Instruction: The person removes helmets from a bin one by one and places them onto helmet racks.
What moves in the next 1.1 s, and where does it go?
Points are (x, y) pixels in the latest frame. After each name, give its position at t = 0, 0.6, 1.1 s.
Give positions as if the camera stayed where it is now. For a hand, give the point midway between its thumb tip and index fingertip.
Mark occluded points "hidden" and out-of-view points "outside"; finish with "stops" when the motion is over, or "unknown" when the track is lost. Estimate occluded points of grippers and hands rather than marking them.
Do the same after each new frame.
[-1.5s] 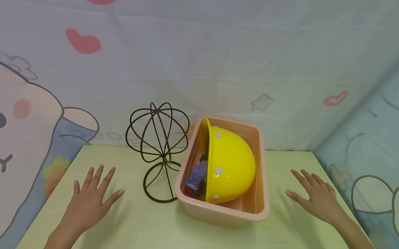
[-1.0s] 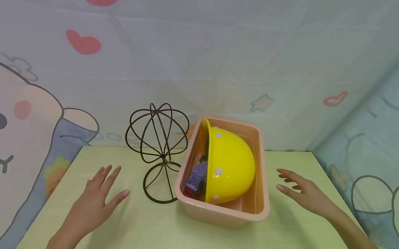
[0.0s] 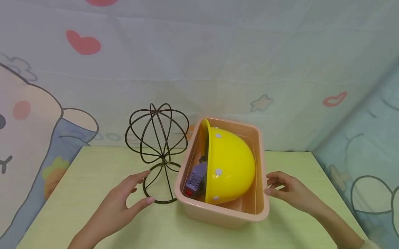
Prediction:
left hand: (154, 181) (177, 179) (190, 174)

